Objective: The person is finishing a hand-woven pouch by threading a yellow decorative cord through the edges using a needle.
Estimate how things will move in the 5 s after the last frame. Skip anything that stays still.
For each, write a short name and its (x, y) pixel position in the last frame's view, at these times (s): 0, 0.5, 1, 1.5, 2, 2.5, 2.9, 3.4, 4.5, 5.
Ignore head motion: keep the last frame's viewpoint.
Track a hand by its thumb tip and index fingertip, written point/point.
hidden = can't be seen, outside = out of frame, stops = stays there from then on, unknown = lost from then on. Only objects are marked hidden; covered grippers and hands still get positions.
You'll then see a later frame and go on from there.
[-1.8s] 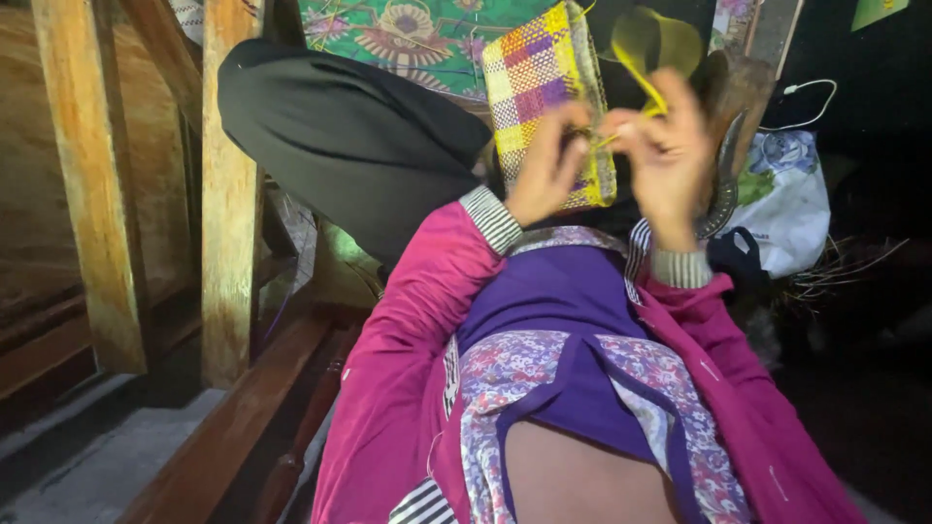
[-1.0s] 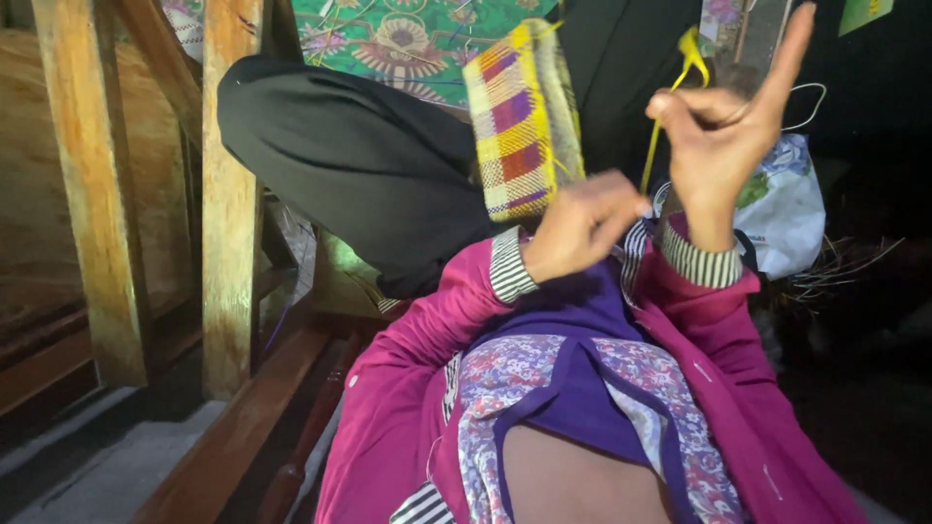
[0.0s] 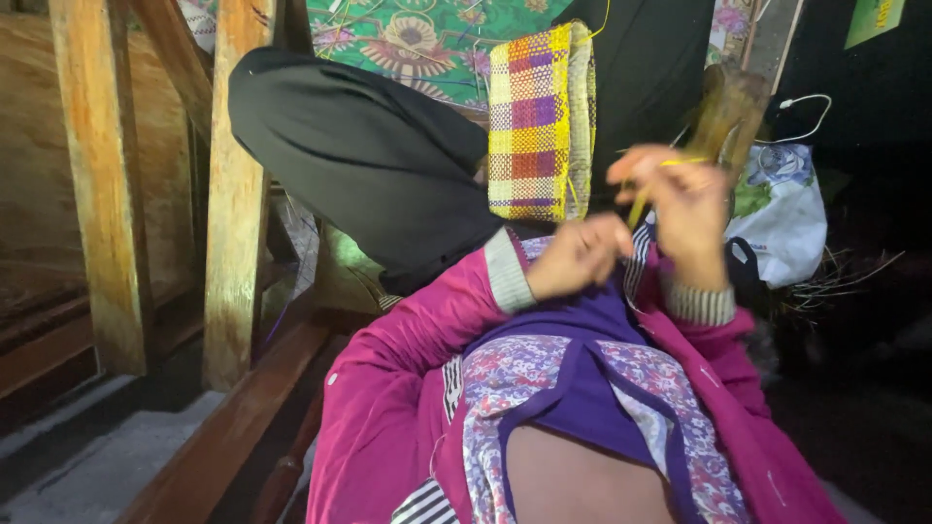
checkered woven pouch: (540, 122) (540, 122) (540, 122) (540, 122) (540, 122) (555, 132) (528, 109) (562, 94) (600, 86) (589, 76)
yellow cord: (641, 196) (639, 245) (658, 274) (639, 277) (603, 219) (529, 223) (508, 210) (561, 287) (553, 234) (555, 239)
metal needle: hidden hidden hidden hidden hidden (614, 142) (659, 137) (555, 192) (596, 133) (609, 138)
left hand: (622, 236)/(624, 259) (638, 295)/(651, 286) (653, 269)/(636, 249) (642, 258)/(642, 269) (594, 230)/(600, 255) (515, 32)/(551, 70) (583, 196)/(553, 162) (525, 171)/(536, 148) (555, 177)/(561, 159) (564, 171)/(567, 169)
right hand: (644, 167)/(633, 153) (573, 125)/(560, 118) (665, 135)/(639, 119) (654, 128)/(621, 135) (708, 114)/(663, 112) (568, 181)/(561, 176) (579, 158)/(579, 148) (566, 187)/(560, 189) (592, 133)/(598, 135) (597, 145)/(600, 143)

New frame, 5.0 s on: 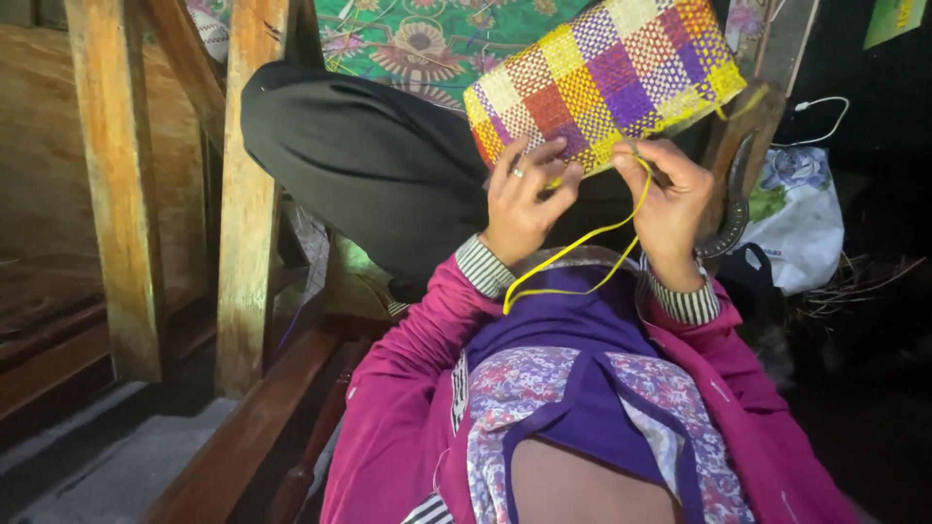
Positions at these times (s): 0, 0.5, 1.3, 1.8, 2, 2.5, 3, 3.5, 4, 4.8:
checkered woven pouch: (604, 84) (608, 87) (604, 91) (571, 138) (562, 140) (526, 161) (561, 179) (552, 185) (548, 193) (545, 217)
yellow cord: (568, 247) (517, 215) (465, 230) (570, 274) (572, 265) (551, 299) (532, 293) (547, 300) (546, 315) (521, 342)
metal needle: (623, 146) (618, 135) (601, 112) (612, 127) (607, 121) (582, 147) (599, 141) (586, 129) hidden hidden
left hand: (577, 180)/(581, 177) (571, 180)/(584, 170) (578, 176)/(584, 151) (618, 172)/(603, 161) (619, 158)/(571, 123) (573, 162)/(522, 147) (527, 180)/(545, 185) (567, 130)/(558, 140) (573, 164)/(567, 154) (564, 248)/(565, 234)
right hand: (611, 152)/(614, 150) (601, 137)/(610, 131) (600, 123)/(604, 105) (595, 136)/(599, 121) (589, 131)/(593, 131) (597, 152)/(584, 147) (624, 151)/(603, 141) (606, 148)/(595, 136) (584, 157)/(596, 140) (669, 186)/(648, 167)

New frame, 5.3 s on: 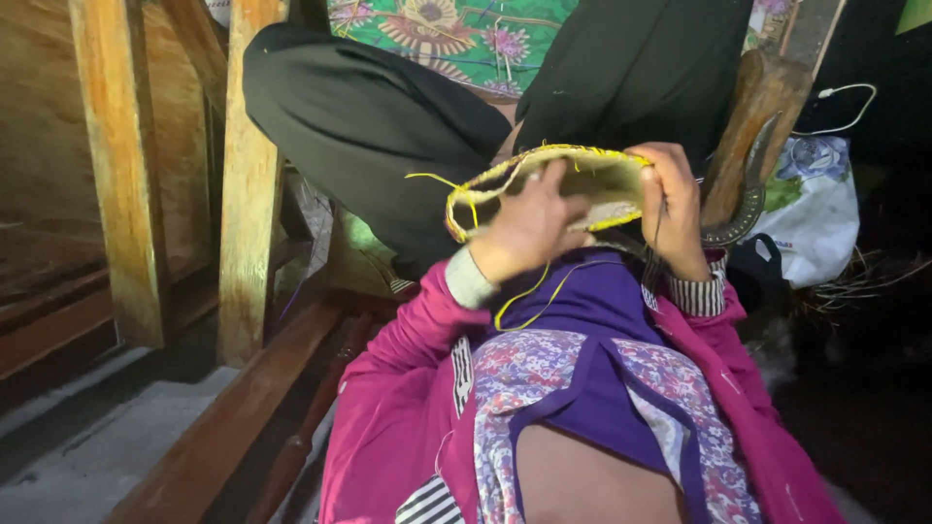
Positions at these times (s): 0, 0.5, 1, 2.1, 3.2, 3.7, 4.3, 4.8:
checkered woven pouch: (550, 189) (564, 183) (508, 108) (503, 57) (544, 87) (546, 105) (541, 119) (546, 104)
yellow cord: (502, 317) (505, 315) (484, 278) (461, 274) (574, 221) stops
metal needle: (658, 226) (678, 212) (626, 157) (557, 196) stops
knife with curved dark handle: (753, 192) (753, 192) (753, 192) (743, 155) (565, 193) (583, 207) (583, 219) (584, 210)
left hand: (588, 244)/(589, 211) (543, 161)/(542, 132) (460, 121)/(440, 132) (484, 140)/(447, 107) (473, 139)/(477, 123) (505, 156)/(479, 113) (436, 145)/(431, 133) (547, 159)/(520, 96)
right hand: (649, 167)/(629, 150) (679, 149)/(663, 123) (640, 179)/(660, 161) (722, 152)/(763, 125) (574, 106)/(610, 75) (579, 133)/(599, 107) (574, 150)/(586, 127) (571, 135)/(582, 106)

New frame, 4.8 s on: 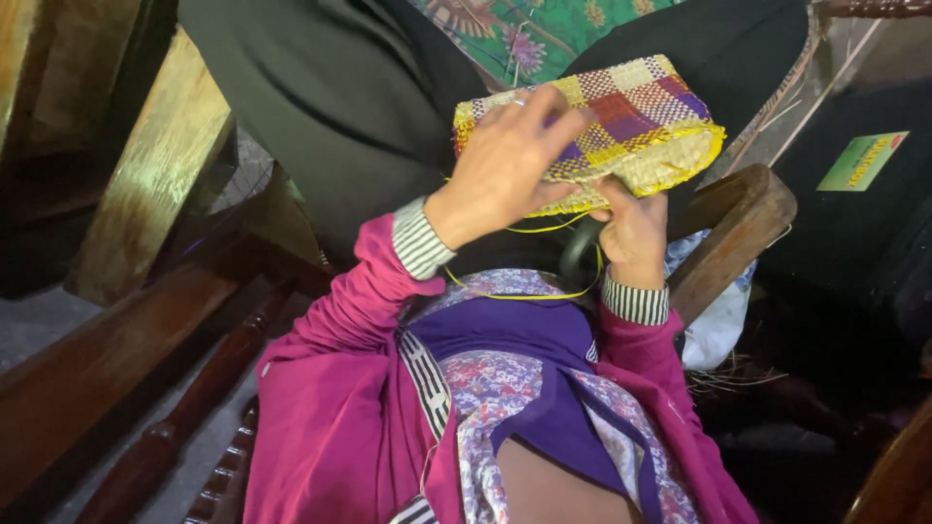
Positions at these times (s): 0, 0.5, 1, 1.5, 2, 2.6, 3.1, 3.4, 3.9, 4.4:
checkered woven pouch: (590, 134) (566, 126) (570, 126) (569, 116) (571, 118) (576, 118) (577, 118) (574, 115) (570, 114) (572, 126)
knife with curved dark handle: (578, 255) (590, 237) (589, 223) (601, 227) (595, 228) (599, 226) (603, 230) (601, 227) (599, 229) (612, 227)
left hand: (574, 192)/(584, 117) (545, 109)/(564, 62) (562, 148)/(597, 129) (610, 174)/(614, 143) (606, 155)/(608, 151) (609, 167)/(607, 166) (606, 163)/(606, 164) (605, 164)/(606, 161) (602, 157)/(601, 147) (589, 146)/(609, 123)
right hand: (593, 174)/(613, 150) (615, 183)/(636, 145) (599, 175)/(626, 157) (604, 193)/(633, 183) (611, 185)/(623, 160) (616, 178)/(616, 168) (618, 178)/(615, 169) (620, 175)/(617, 165) (620, 181)/(616, 170) (634, 178)/(639, 165)

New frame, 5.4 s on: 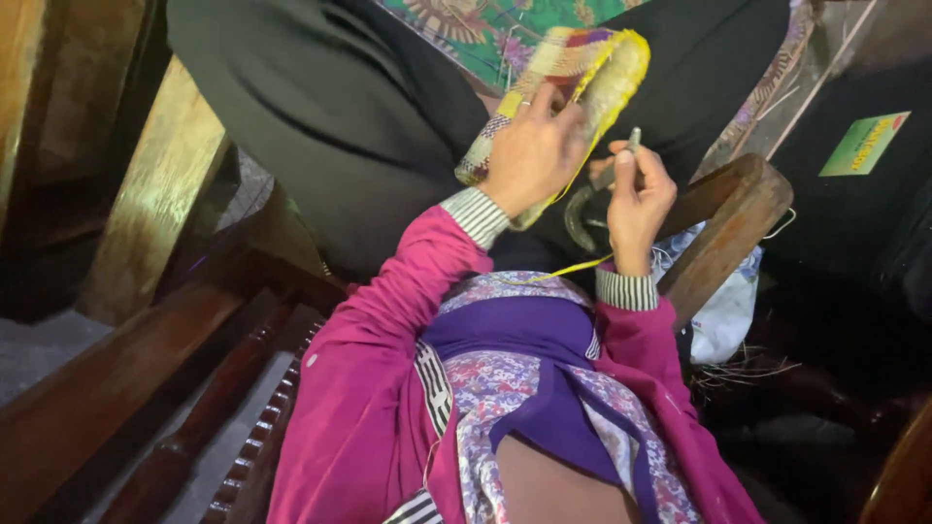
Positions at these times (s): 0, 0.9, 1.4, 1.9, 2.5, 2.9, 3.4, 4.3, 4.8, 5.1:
checkered woven pouch: (561, 114) (555, 99) (560, 108) (559, 108) (584, 130) (551, 182) (551, 160) (550, 121) (542, 125) (549, 122)
knife with curved dark handle: (582, 204) (595, 204) (591, 205) (624, 192) (632, 162) (646, 157) (656, 193) (609, 298) (541, 278) (582, 258)
left hand: (591, 135)/(579, 111) (597, 148)/(583, 149) (595, 153)/(587, 152) (599, 150)/(589, 153) (577, 131)/(622, 72) (508, 90)/(565, 105) unknown
right hand: (629, 154)/(612, 150) (609, 157)/(601, 158) (615, 151)/(604, 154) (658, 150)/(640, 152) (594, 151)/(618, 166) (604, 140)/(618, 145) (612, 167)/(631, 149) (611, 229)/(621, 226) (587, 229)/(606, 225) (603, 242)/(588, 234)

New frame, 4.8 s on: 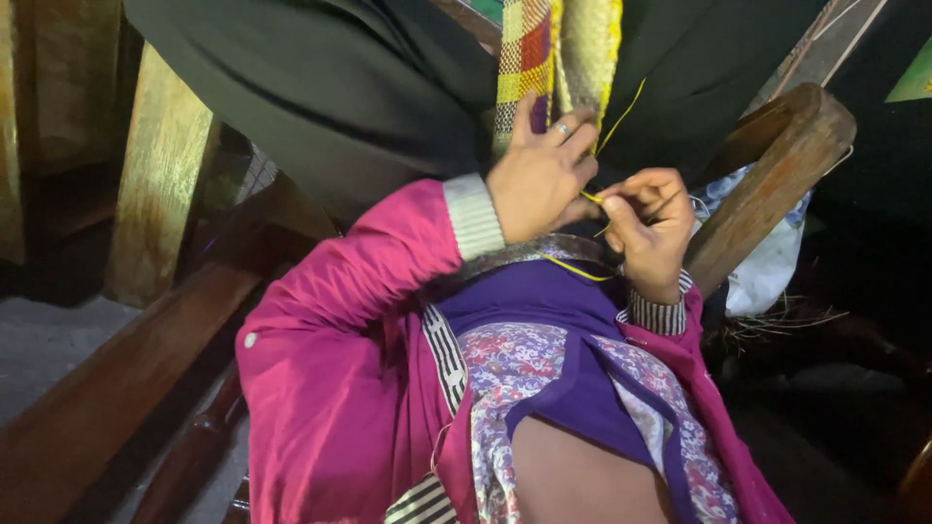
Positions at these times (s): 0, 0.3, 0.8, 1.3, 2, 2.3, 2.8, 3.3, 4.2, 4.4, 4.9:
checkered woven pouch: (556, 80) (565, 76) (557, 75) (562, 69) (579, 59) (595, 72) (580, 77) (583, 61) (570, 73) (596, 103) (609, 91)
yellow cord: (580, 272) (580, 272) (580, 272) (580, 272) (580, 272) (580, 272) (580, 272) (705, 212) (431, 237) (453, 197) hidden
knife with curved dark handle: (561, 250) (605, 225) (620, 210) (622, 206) (654, 209) (654, 202) (631, 187) (729, 173) (594, 177) (644, 213) (628, 201)
left hand: (589, 199)/(580, 175) (597, 175)/(583, 167) (587, 159)/(570, 154) (601, 172)/(586, 166) (614, 156)/(587, 156) (646, 179)/(628, 175) outside (635, 197)/(653, 144) (284, 202)/(324, 232) (432, 97)/(452, 129) (666, 79)/(662, 39)
right hand: (611, 195)/(631, 189) (629, 207)/(612, 198) (610, 214)/(612, 201) (609, 206)/(611, 200) (667, 168)/(644, 154) (630, 186)/(640, 167) (592, 190)/(596, 149) (708, 155)/(709, 135) (563, 189)/(585, 152) (611, 205)/(618, 170) (590, 202)/(607, 211)

